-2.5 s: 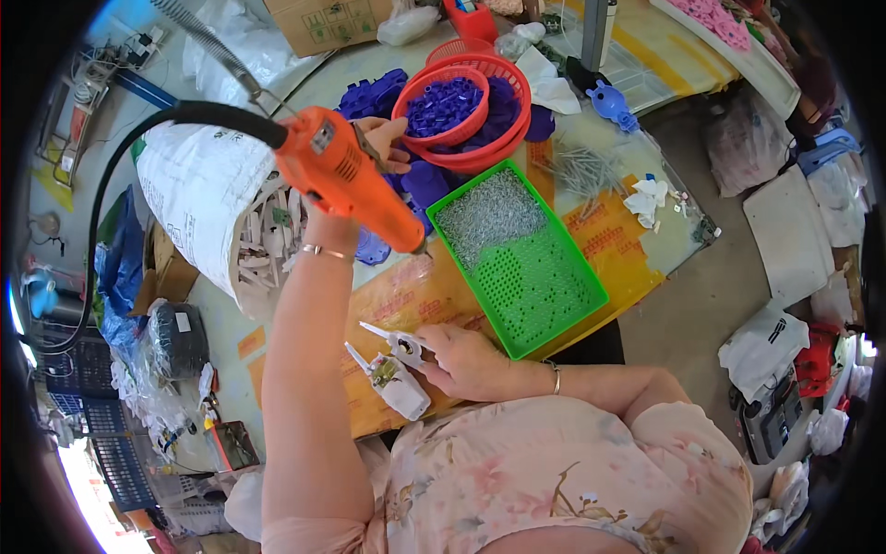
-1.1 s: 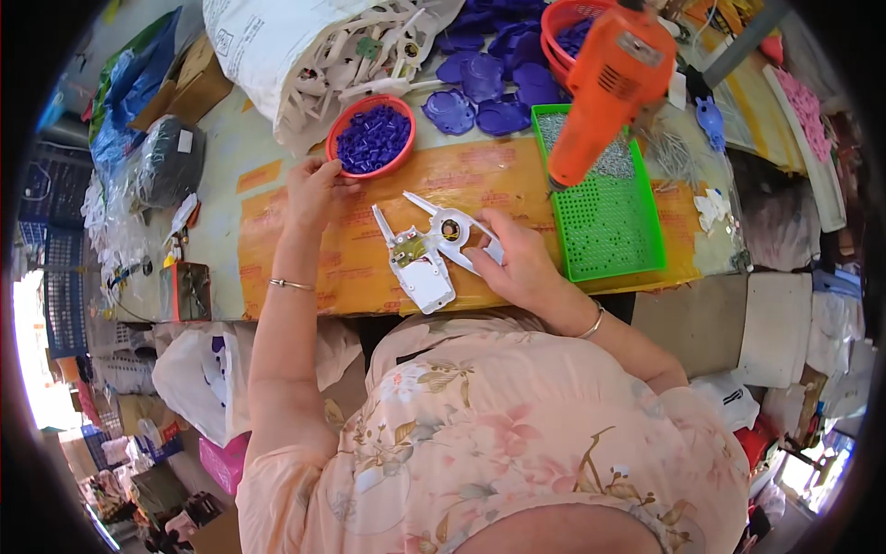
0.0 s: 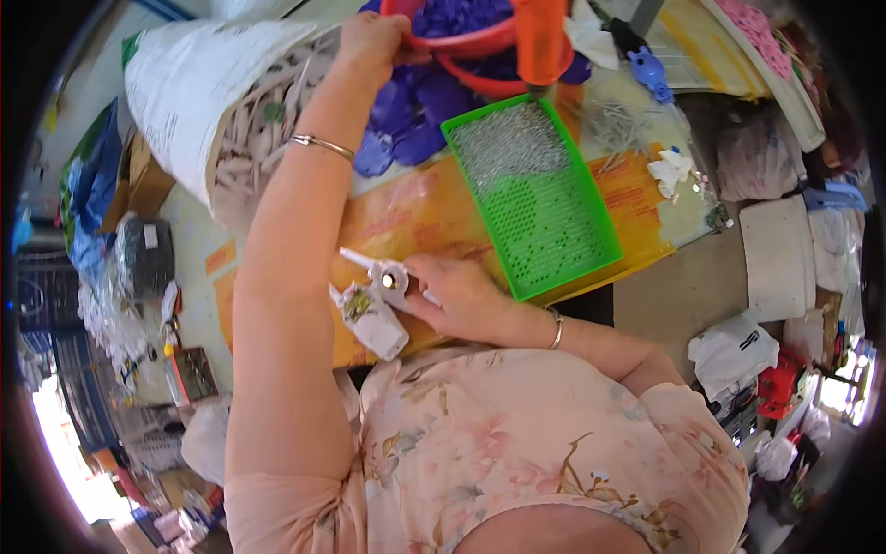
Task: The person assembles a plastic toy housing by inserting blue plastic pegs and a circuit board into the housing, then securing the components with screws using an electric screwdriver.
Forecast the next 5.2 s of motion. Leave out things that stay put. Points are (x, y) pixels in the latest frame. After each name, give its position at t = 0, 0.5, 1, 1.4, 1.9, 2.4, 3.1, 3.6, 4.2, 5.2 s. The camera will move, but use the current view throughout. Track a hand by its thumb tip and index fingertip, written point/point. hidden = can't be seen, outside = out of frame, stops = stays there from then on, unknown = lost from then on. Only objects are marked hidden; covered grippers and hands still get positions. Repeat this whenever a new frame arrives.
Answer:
large red basket of flat blue pieces: (460, 17) (363, 199) (395, 207) (405, 183) (388, 150) (378, 176) stops
large red basket of blue buttons: (496, 62) (496, 62) (496, 62) (496, 62) (496, 62) (512, 51) (477, 63) (474, 52) (213, 260) (247, 269)
white housing half with speaker: (399, 283) (403, 282) (395, 296) (393, 298) (390, 296) (386, 308) (388, 305) (390, 303) (401, 296) (433, 269)
left hand: (409, 23)/(408, 23) (296, 219)/(304, 207) (326, 216)/(334, 188) (337, 205)/(327, 163) (340, 165)/(318, 140) (464, 89)/(479, 79) (441, 105)/(451, 95) (456, 77)/(448, 70) (223, 318)/(219, 315) (270, 308)/(268, 304)
right hand: (410, 298)/(411, 271) (421, 297)/(416, 264) (415, 312)/(419, 286) (419, 314)/(427, 295) (406, 321)/(412, 285) (404, 327)/(413, 300) (411, 318)/(414, 295) (412, 314)/(416, 292) (421, 306)/(420, 282) (461, 264)/(465, 261)

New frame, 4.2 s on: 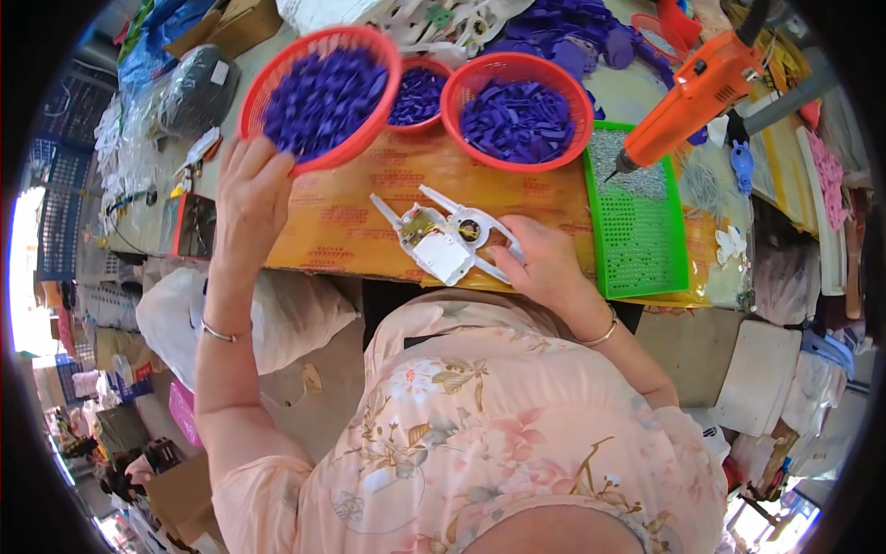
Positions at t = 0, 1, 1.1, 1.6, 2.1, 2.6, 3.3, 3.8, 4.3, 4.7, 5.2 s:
small red basket of blue pegs: (414, 94) (414, 94) (414, 94) (414, 94) (414, 94) (414, 94) (414, 94) (414, 94) (476, 81) (475, 83) (478, 103)
large red basket of flat blue pieces: (516, 112) (516, 112) (516, 112) (516, 112) (516, 112) (541, 104) (567, 82) (582, 85) (579, 96) stops
large red basket of blue buttons: (321, 100) (321, 142) (319, 139) (325, 131) (339, 118) (339, 121) (365, 120) (376, 104) stops
white housing half with speaker: (479, 235) (518, 225) (514, 224) (511, 226) (517, 230) stops
left hand: (287, 169)/(287, 162) (324, 192)/(325, 187) (325, 188)/(326, 183) (325, 180)/(329, 172) (330, 172)/(337, 164) (329, 177)/(331, 170) (342, 183)/(348, 173) (362, 161)/(370, 153) (373, 177)/(371, 153) (356, 163)/(344, 147) (394, 205)/(370, 176)
right hand: (495, 253)/(502, 231) (547, 231)/(549, 230) (544, 232)/(547, 231) (527, 244)/(540, 232) (533, 215)/(549, 180) (545, 167)/(565, 166) (584, 134)/(595, 139) (608, 144)/(620, 140) (508, 119)/(501, 109) (501, 115)/(497, 111) (511, 192)/(516, 177)

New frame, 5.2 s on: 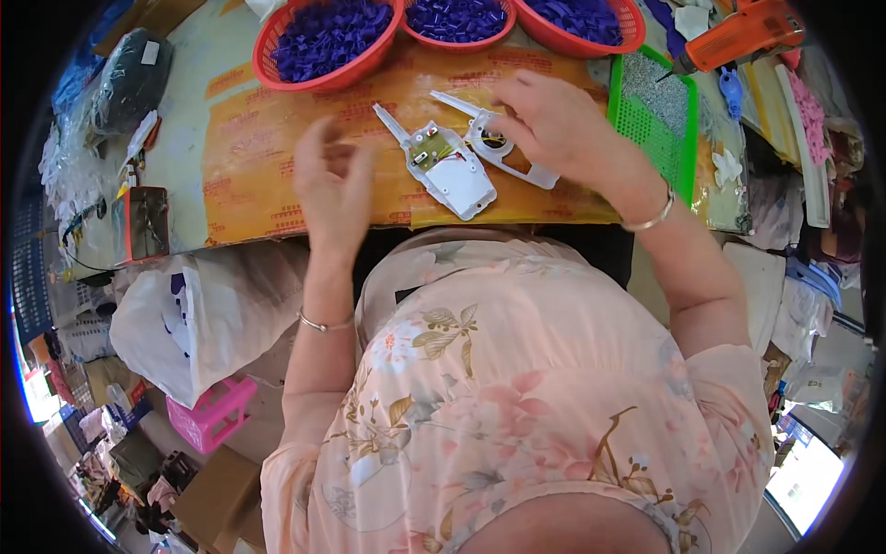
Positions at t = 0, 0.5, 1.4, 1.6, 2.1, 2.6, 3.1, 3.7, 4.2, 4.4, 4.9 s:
white housing half with circuit board: (448, 169) (458, 172) (453, 170) (458, 179) (476, 181) (479, 189) (481, 190) (483, 194) (481, 199) (460, 183) (457, 180)
blue plastic knob: hidden hidden hidden (465, 58) (483, 97) (497, 133) (509, 129) (503, 147) (495, 145) (470, 123) (451, 116)
left hand: (365, 146)/(332, 117) (441, 158)/(396, 125) (440, 163)/(457, 120) (451, 166)/(470, 128) (465, 161)/(486, 130) (472, 159)/(493, 135) (474, 162)/(495, 137) (481, 168)/(502, 142) (473, 161)/(494, 141) (448, 149)/(471, 129) (431, 161)/(452, 127)
right hand: (502, 115)/(506, 99) (393, 67)/(389, 50) (346, 12)/(337, 6) (465, 61)/(441, 59) (501, 120)/(495, 123) (498, 125)/(483, 135) (513, 117)/(502, 115) (501, 134)/(496, 135) (496, 128)/(495, 131) (526, 111)/(527, 104) (532, 158)/(539, 150)

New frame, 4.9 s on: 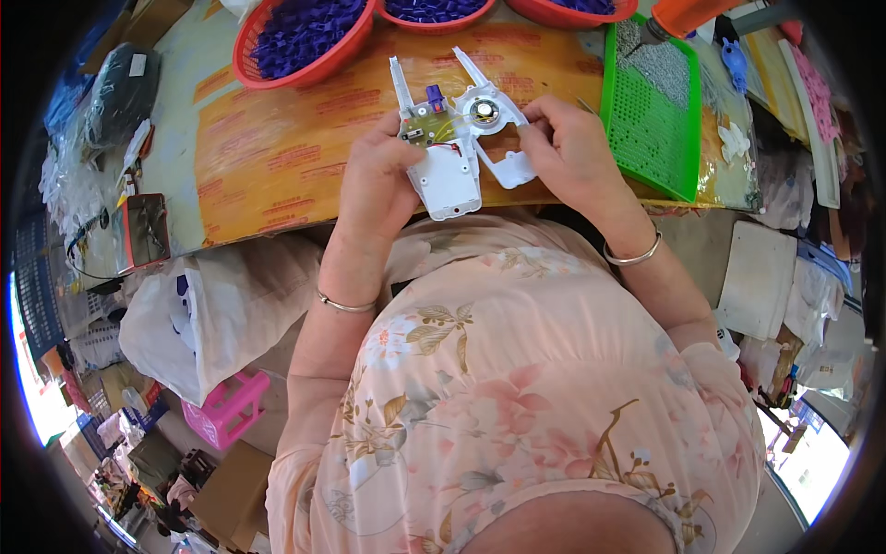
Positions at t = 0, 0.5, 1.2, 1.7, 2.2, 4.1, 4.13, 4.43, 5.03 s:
white housing half with circuit board: (442, 161) (446, 154) (455, 150) (466, 165) (478, 147) (476, 137) (479, 135) (490, 122) (488, 123)
white housing half with speaker: (496, 130) (498, 145) (502, 152) (515, 102) (525, 83) (499, 129) (501, 126) (515, 113) (519, 116)
blue plastic knob: (435, 96) (434, 86) (449, 83) (451, 101) (445, 77) (470, 82) (474, 78) (480, 75) (491, 71)
left hand: (416, 143)/(437, 107) (432, 158)/(443, 103) (437, 147)/(450, 96) (443, 137)/(457, 105) (465, 119)/(470, 92) (476, 144)/(466, 82) (472, 141)/(461, 80) (314, 32)/(308, 22) (347, 16)/(344, 14)
right hand: (524, 133)/(531, 126) (501, 130)/(486, 119) (496, 150)/(502, 140) (513, 148)/(516, 73) (510, 132)/(524, 54) (495, 173)/(508, 93) (498, 172)/(513, 93) (504, 161)/(522, 82) (502, 167)/(524, 87)

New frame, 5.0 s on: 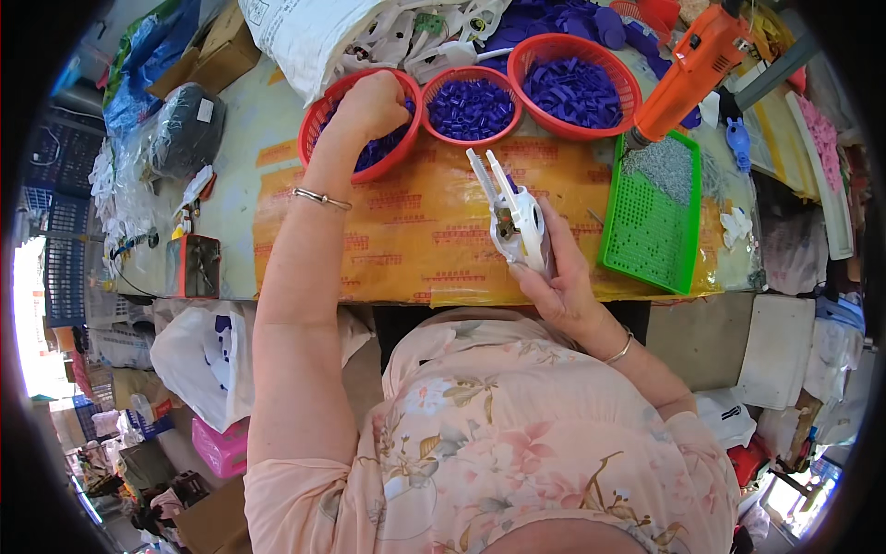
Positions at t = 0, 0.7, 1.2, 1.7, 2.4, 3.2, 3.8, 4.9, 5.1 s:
white housing half with circuit board: (508, 231) (506, 232) (508, 235) (501, 227) (496, 232) (493, 236) (490, 251) (495, 258) (495, 259)
white housing half with speaker: (532, 229) (531, 227) (533, 228) (524, 220) (514, 224) (510, 228) (510, 240) (504, 249) (504, 251)
blue plastic knob: (512, 184) (510, 184) (513, 185) (501, 178) (486, 183) (479, 191) (470, 207) (468, 215) (466, 218)
blue plastic side button: hidden hidden hidden (467, 229) (483, 247) (478, 241) (484, 270) stops
left hand: (396, 116)/(393, 112) (378, 121)/(377, 116) (351, 100)/(355, 98) (462, 221)/(466, 205) (476, 236)/(472, 226) (475, 238)/(462, 224) (478, 257)/(481, 213) (484, 272)/(483, 210) (482, 275)/(485, 210)
right hand: (518, 269)/(540, 199) (520, 267)/(537, 199) (519, 269)/(538, 199) (514, 261)/(534, 194) (506, 264)/(527, 195) (505, 265)/(526, 198) (508, 280)/(520, 209) (516, 281)/(514, 222) (517, 284)/(513, 225)

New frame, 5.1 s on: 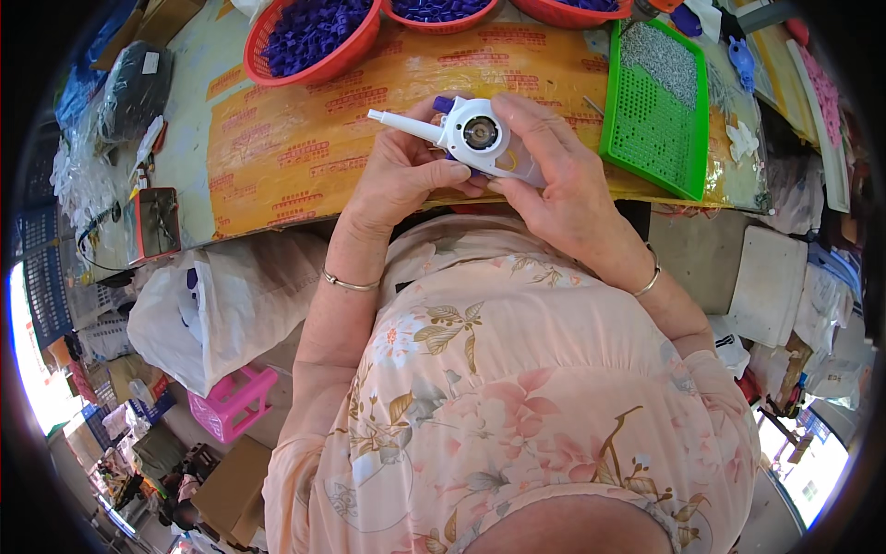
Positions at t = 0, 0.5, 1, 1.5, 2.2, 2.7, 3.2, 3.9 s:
white housing half with circuit board: (482, 150) (476, 148) (474, 146) (470, 136) (444, 121) (461, 130) (471, 124) (477, 123)
white housing half with speaker: (491, 138) (484, 137) (482, 136) (474, 131) (439, 135) (460, 112) (470, 104) (476, 100)
blue plastic knob: (443, 104) (439, 104) (438, 106) (416, 102) (362, 113) (402, 96) (410, 94) (416, 90)
blue plastic side button: (468, 168) hidden hidden hidden hidden (437, 148) (457, 141) (462, 138)
left hand: (467, 168)/(465, 98) (477, 167)/(469, 101) (479, 163)/(465, 100) (461, 152)/(457, 107) (425, 150)/(416, 94) (423, 123)/(440, 108) (436, 120)/(451, 106) (444, 119)/(458, 102)
right hand: (509, 178)/(502, 105) (505, 176)/(491, 107) (503, 169)/(487, 107) (489, 160)/(497, 87) (496, 156)/(491, 125) (505, 156)/(496, 92) (518, 141)/(502, 92) (521, 134)/(497, 98)

